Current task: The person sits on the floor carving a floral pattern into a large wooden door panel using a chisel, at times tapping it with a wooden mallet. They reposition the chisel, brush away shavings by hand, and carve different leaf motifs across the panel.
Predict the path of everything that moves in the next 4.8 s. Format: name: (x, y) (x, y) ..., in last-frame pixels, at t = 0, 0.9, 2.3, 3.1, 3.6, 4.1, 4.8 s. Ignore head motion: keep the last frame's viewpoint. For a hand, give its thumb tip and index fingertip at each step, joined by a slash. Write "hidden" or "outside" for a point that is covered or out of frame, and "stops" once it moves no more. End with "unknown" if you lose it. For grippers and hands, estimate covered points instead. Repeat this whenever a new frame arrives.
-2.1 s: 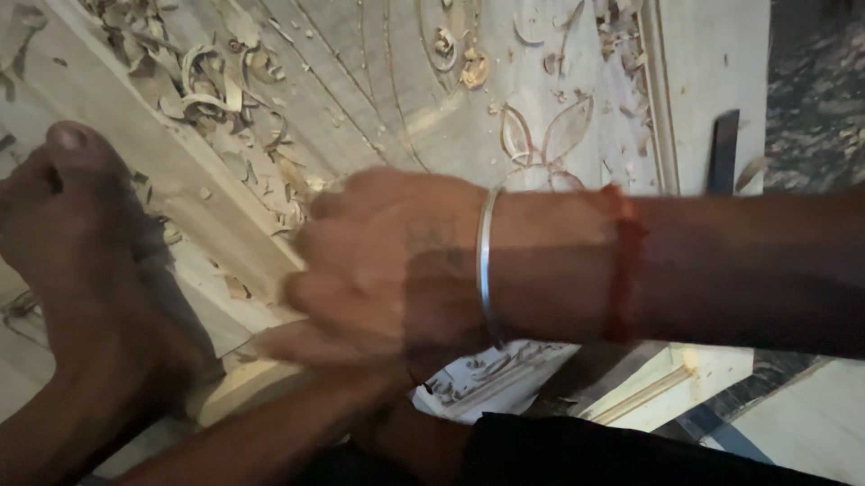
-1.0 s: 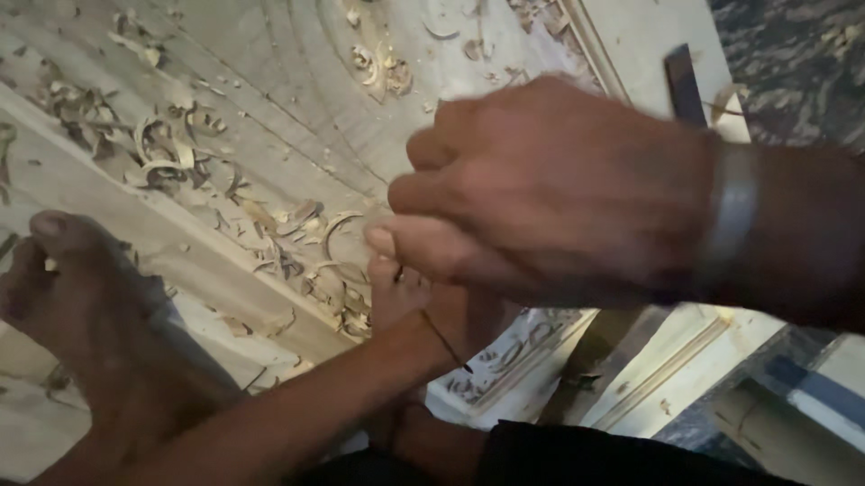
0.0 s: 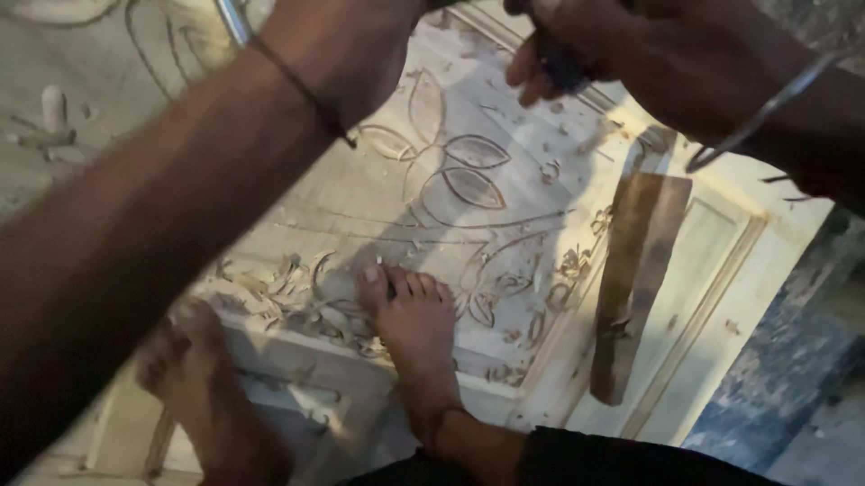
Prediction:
wooden block mallet: (635, 277) (635, 277) (635, 277) (635, 277) (581, 316) (585, 349) (556, 428)
chisel with long brown handle and metal ferrule: (554, 54) (760, 350) (644, 384) (643, 369) (473, 216) (526, 238) (529, 263)
left hand: (304, 155)/(308, 159) (320, 347)/(322, 323) (495, 296)/(542, 265) (474, 403)/(491, 390) (514, 292)/(514, 293) (526, 295)/(527, 285) (530, 305)/(532, 300)
right hand: (496, 131)/(496, 105) (439, 355)/(456, 317) (658, 442)/(625, 430) (620, 410)/(600, 395) (566, 349)/(586, 334) (556, 362)/(594, 354) (527, 428)/(570, 418)

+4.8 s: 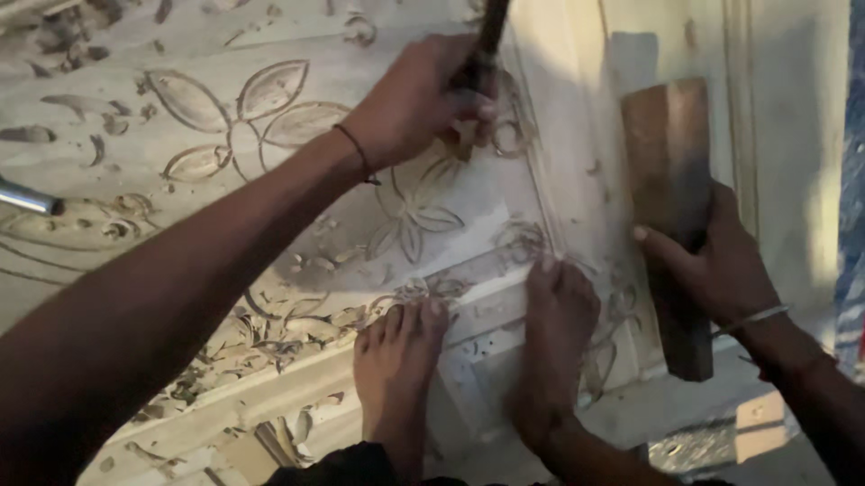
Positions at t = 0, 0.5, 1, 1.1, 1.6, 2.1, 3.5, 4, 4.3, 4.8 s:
wooden block mallet: (673, 216) (675, 181) (671, 180) (670, 179) (666, 167) hidden hidden hidden hidden (740, 9)
chisel with long brown handle and metal ferrule: (485, 57) (482, 34) (481, 33) (483, 35) (487, 50) (507, 49) (531, 70) (534, 82) (533, 91) (531, 105)
left hand: (491, 101)/(487, 93) (482, 85)/(475, 77) (484, 73)/(477, 68) (481, 79)/(474, 72) (477, 88)/(474, 85) (493, 90)/(489, 83) (507, 116)/(504, 107) (507, 128)/(509, 115) (505, 132)/(507, 124) (504, 149)/(506, 134)
right hand: (646, 240)/(705, 188) (646, 209)/(692, 160) (640, 207)/(685, 160) (638, 207)/(684, 159) (634, 193)/(684, 158) (533, 250)/(535, 260) (519, 254)/(534, 242) (517, 261)/(527, 257) (525, 250)/(531, 258) (533, 252)/(530, 266)

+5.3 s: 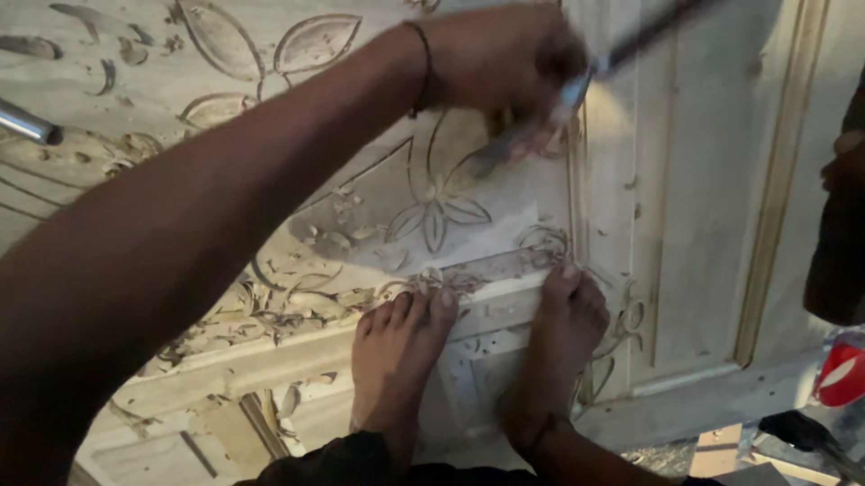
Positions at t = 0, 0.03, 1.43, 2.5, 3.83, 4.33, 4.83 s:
wooden block mallet: (841, 243) (838, 243) hidden (852, 29) (857, 48) outside outside
chisel with long brown handle and metal ferrule: (601, 65) (601, 38) (596, 88) (553, 100) (534, 68) (574, 73) (587, 88)
left hand: (561, 115)/(563, 108) (565, 101)/(569, 89) (558, 142)/(556, 124) (577, 207)/(583, 219) (450, 298)/(449, 286) (528, 190)/(529, 181) (557, 127)/(555, 127)
right hand: (565, 269)/(547, 284) (566, 270)/(547, 285) (562, 276)/(548, 289) (781, 129)/outside (782, 126)/outside (815, 119)/outside (862, 75)/outside

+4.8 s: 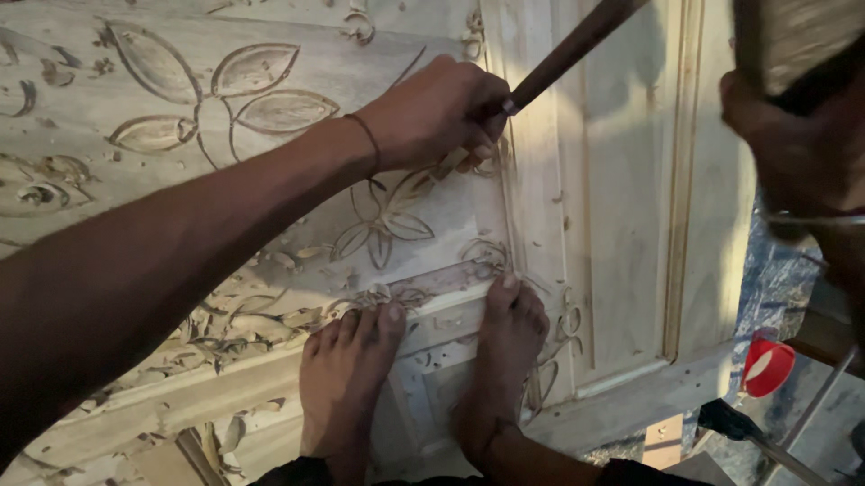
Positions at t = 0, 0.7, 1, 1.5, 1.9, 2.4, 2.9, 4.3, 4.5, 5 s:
wooden block mallet: (797, 61) (756, 46) (725, 45) (683, 50) (776, 89) (727, 103) (750, 120) (704, 187) (704, 228) (673, 162)
chisel with long brown handle and metal ferrule: (510, 105) (509, 115) (494, 131) (482, 149) (495, 147) (484, 150) (496, 122) (505, 148) (504, 155) (501, 169)
left hand: (486, 141)/(485, 141) (480, 144)/(476, 134) (474, 156)/(462, 156) (476, 180)/(461, 168) (469, 176)/(469, 167) (462, 173)/(462, 162) (477, 154)/(475, 144) (476, 183)/(478, 161) (473, 191)/(480, 168) (463, 200)/(479, 176)
right hand: (732, 98)/(776, 55) (734, 101)/(794, 31) (718, 116)/(810, 12) (693, 146)/(768, 29) (702, 135)/(776, 48) (699, 151)/(761, 70) (669, 161)/(689, 128) (497, 285)/(505, 285) (495, 293)/(498, 295) (486, 296)/(515, 286)

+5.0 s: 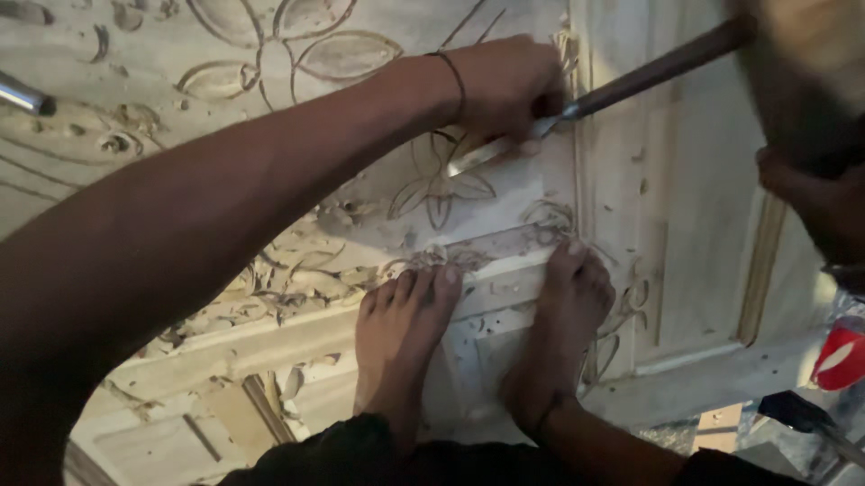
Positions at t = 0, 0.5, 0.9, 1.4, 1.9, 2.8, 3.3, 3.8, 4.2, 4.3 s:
wooden block mallet: (808, 94) (793, 126) (724, 158) (721, 156) (716, 160) (780, 171) (824, 213) (700, 157) (720, 344) (711, 414)
chisel with long brown handle and metal ferrule: (572, 112) outside outside (548, 72) outside outside outside outside outside outside
left hand: (524, 149)/(543, 122) (579, 16)/(585, 19) (560, 52)/(561, 34) (532, 99)/(528, 89) (505, 39)/(491, 28) outside outside (472, 198)/(494, 155) (400, 322)/(426, 281) (394, 321)/(417, 287)
right hand: (546, 258)/(579, 249) (669, 202)/(734, 148) (692, 200)/(750, 121) (690, 197)/(743, 125) (684, 196)/(741, 129) (724, 213)/(760, 195) (666, 252)/(696, 251) (675, 135)/(698, 113) (727, 280)/(737, 242) (690, 355)/(704, 315)

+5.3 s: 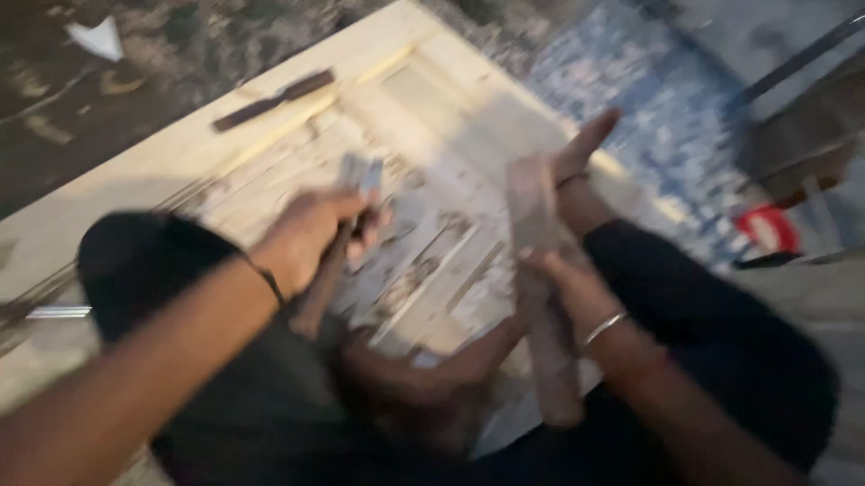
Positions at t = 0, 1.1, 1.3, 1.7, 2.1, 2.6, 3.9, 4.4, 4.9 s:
wooden block mallet: (543, 286) (498, 251) (516, 286) (509, 255) (497, 255) (481, 213) (447, 335) (435, 330) (431, 324)
chisel with long brown handle and metal ferrule: (338, 246) (390, 256) (385, 277) (376, 259) (388, 263) (393, 261) (395, 264) (390, 266) (387, 260)
left hand: (365, 197)/(379, 214) (391, 235)/(401, 247) (388, 246)/(396, 252) (382, 231)/(391, 232) (390, 234)/(398, 236) (395, 231)/(399, 233) (395, 232)/(400, 230) (393, 233)/(398, 236) (393, 230)/(398, 237)
right hand: (531, 251)/(524, 252) (496, 239)/(491, 255) (497, 247)/(494, 260) (497, 243)/(493, 246) (483, 240)/(481, 245) (482, 253)/(488, 203) (488, 366)/(454, 292) (479, 366)/(457, 293) (465, 360)/(441, 292)

